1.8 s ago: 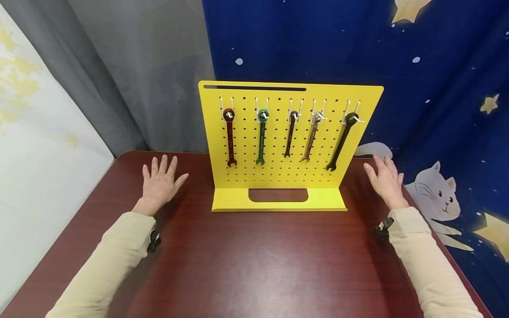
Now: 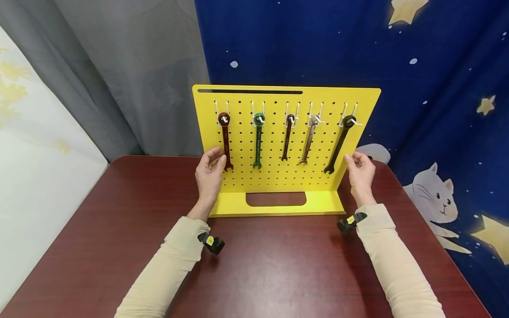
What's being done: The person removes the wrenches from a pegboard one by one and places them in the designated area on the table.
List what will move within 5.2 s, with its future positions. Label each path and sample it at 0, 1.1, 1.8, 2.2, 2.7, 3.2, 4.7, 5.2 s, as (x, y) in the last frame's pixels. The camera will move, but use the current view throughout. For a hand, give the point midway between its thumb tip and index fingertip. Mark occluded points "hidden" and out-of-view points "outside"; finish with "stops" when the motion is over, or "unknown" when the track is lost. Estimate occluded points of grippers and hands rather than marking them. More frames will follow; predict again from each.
red wrench: (226, 142) (227, 146) (229, 149) (231, 150) (231, 151) (231, 153) (181, 195) (177, 202)
left hand: (217, 152) (223, 151) (226, 153) (227, 154) (228, 157) (228, 161) (177, 197) (173, 202)

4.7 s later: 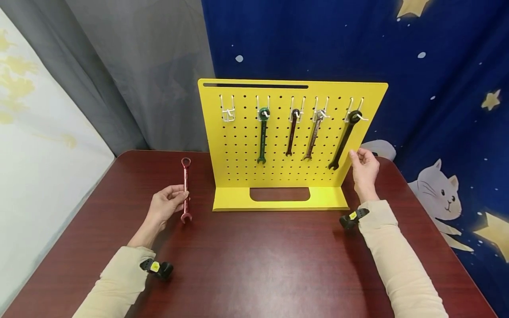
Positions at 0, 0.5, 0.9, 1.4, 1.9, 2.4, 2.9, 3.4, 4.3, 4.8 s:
red wrench: (186, 190) (183, 196) (182, 200) (181, 202) (180, 203) stops
left hand: (182, 191) (178, 197) (176, 200) (175, 202) (175, 203) (174, 205) (172, 206) (170, 206) (170, 205) (178, 189)

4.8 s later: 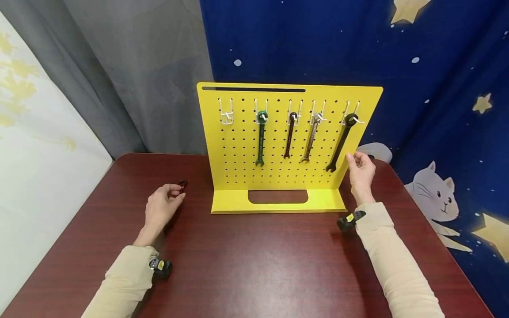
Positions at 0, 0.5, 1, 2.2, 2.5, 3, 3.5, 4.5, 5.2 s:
green wrench: (261, 140) (261, 140) (261, 140) (262, 140) (264, 141) (263, 144) (264, 147) (267, 155) (267, 156)
left hand: (177, 192) (212, 177) (238, 162) (255, 153) (258, 153) (260, 154) (261, 157) (264, 166) (265, 169)

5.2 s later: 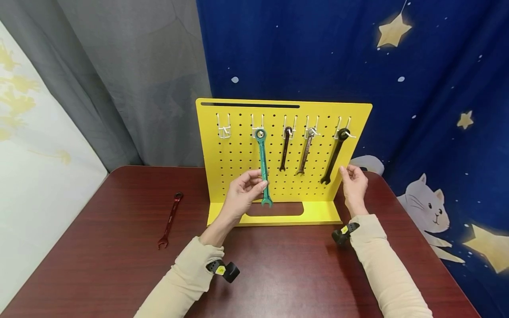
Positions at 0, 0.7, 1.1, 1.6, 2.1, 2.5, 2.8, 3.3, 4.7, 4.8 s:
green wrench: (263, 167) (227, 179) (206, 187) (189, 196) (178, 198) (170, 201) (165, 204) (160, 208) (157, 217) (157, 217)
left hand: (261, 180) (226, 189) (203, 197) (185, 203) (171, 204) (163, 207) (158, 209) (152, 213) (150, 221) (149, 221)

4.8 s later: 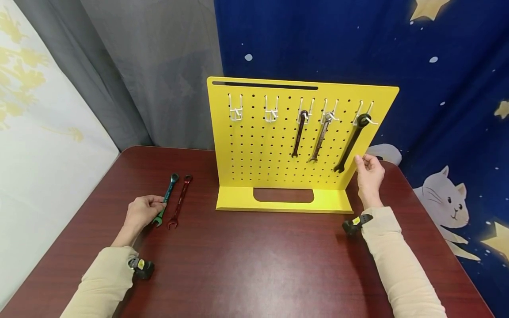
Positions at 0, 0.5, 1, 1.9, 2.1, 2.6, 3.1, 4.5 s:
left hand: (159, 204) (158, 205) (157, 205) (213, 178) (233, 175) (266, 163) (281, 152) (299, 151)

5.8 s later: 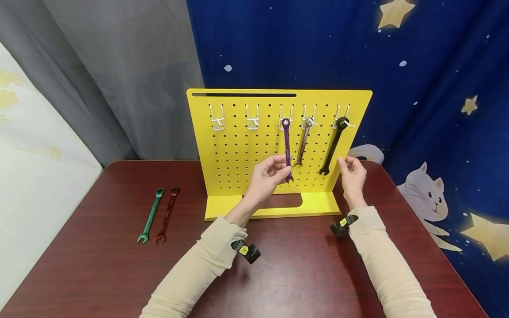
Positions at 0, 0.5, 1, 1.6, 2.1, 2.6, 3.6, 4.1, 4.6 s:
purple wrench: (287, 150) (283, 156) (270, 164) (251, 174) (237, 179) (220, 182) (186, 189) (170, 194) (156, 197)
left hand: (286, 165) (281, 171) (269, 179) (249, 187) (234, 191) (217, 194) (182, 200) (165, 204) (150, 205)

